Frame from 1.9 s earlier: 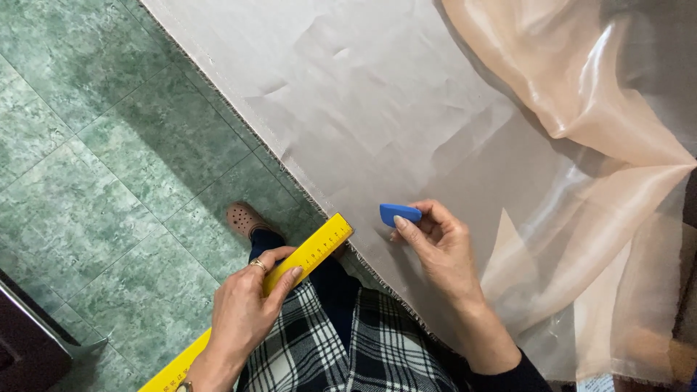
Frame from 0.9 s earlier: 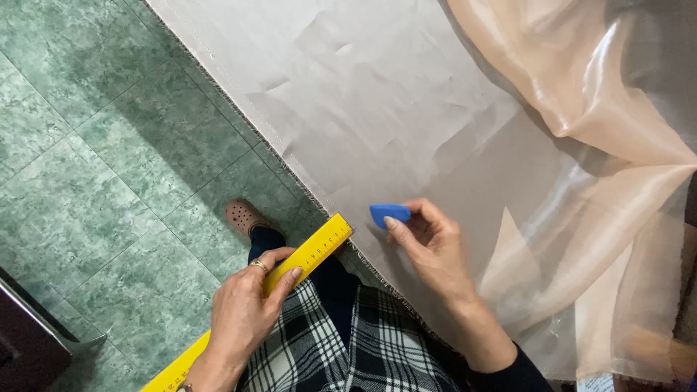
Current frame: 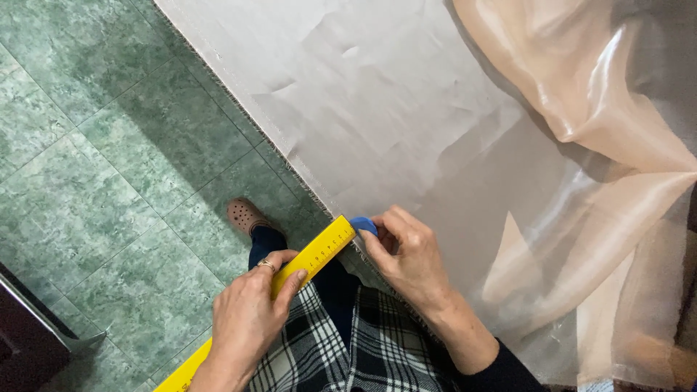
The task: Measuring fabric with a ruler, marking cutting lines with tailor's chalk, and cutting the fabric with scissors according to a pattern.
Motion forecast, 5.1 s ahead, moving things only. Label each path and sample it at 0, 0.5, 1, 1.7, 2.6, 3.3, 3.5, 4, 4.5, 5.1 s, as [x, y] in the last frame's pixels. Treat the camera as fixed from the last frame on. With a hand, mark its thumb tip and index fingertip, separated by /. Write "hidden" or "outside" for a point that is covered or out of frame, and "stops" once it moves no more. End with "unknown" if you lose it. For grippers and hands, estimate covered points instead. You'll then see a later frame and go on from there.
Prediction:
yellow ruler: [257, 306] [251, 288] [158, 226] outside outside outside outside outside outside outside
blue tailor's chalk: [364, 226] [410, 242] [390, 190] outside outside outside outside outside outside outside
left hand: [301, 273]/[295, 259] [280, 269]/[280, 247] [205, 198]/[207, 185] outside outside outside outside outside outside outside
right hand: [362, 231]/[367, 235] [409, 250]/[407, 248] [393, 193]/[390, 188] outside outside outside outside outside outside outside

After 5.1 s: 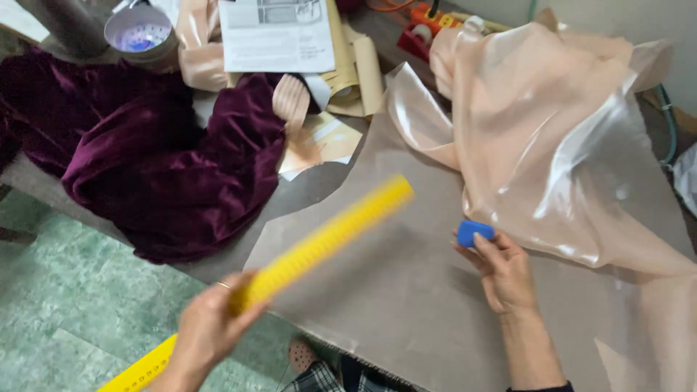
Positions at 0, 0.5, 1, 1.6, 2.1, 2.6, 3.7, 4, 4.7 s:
yellow ruler: [253, 292] [162, 157] [172, 133] [256, 76] hidden hidden hidden hidden hidden
blue tailor's chalk: [475, 233] [456, 247] [306, 175] [300, 173] stops
left hand: [265, 306]/[254, 273] [189, 151]/[167, 128] [187, 153]/[173, 116] [260, 253]/[270, 229] [344, 226]/[350, 191] [358, 188]/[364, 176] [342, 212]/[355, 199] [307, 312]/[321, 310] [435, 390]/[451, 391]
right hand: [478, 238]/[472, 229] [459, 250]/[458, 246] [304, 173]/[309, 174] [387, 218]/[385, 212] [595, 347]/[609, 332] [608, 313]/[604, 299] [600, 335]/[600, 325] outside outside

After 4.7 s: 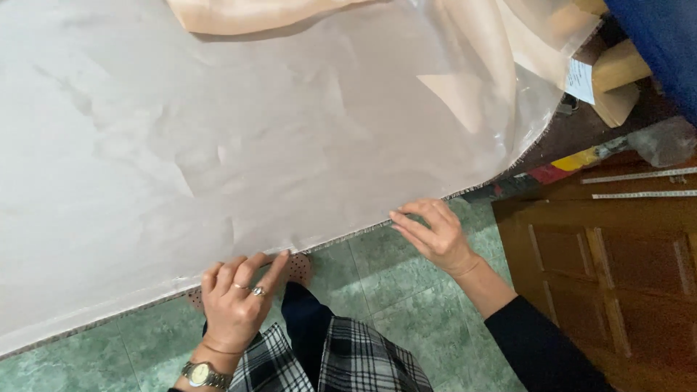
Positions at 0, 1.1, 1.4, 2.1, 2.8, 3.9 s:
left hand: [277, 263]/[287, 252] [275, 257]/[288, 252] [275, 258]/[286, 254] [242, 277]/[241, 267] [189, 298]/[199, 289] [136, 318]/[137, 312]
right hand: [396, 220]/[392, 211] [401, 216]/[393, 212] [400, 217]/[392, 213] [297, 273]/[294, 257] [293, 262]/[282, 262] [227, 297]/[213, 294]

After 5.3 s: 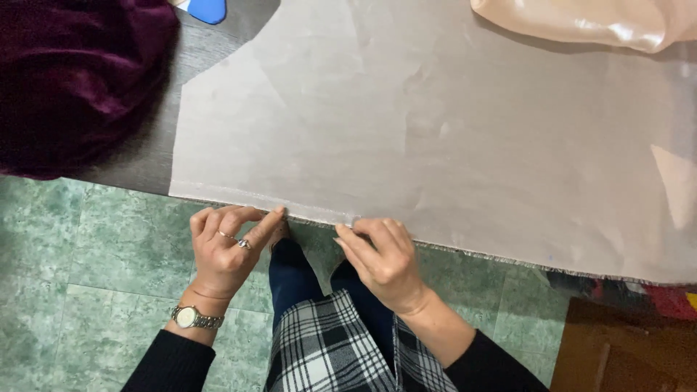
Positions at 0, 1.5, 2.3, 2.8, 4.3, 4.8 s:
left hand: [274, 217]/[283, 211] [240, 212]/[246, 206] [205, 201]/[223, 204] [148, 203]/[162, 211] [156, 109]/[183, 105] [143, 199]/[171, 218]
right hand: [343, 236]/[339, 229] [313, 233]/[310, 223] [293, 221]/[286, 218] [292, 224]/[286, 221] [287, 227]/[278, 222] [286, 224]/[279, 222]

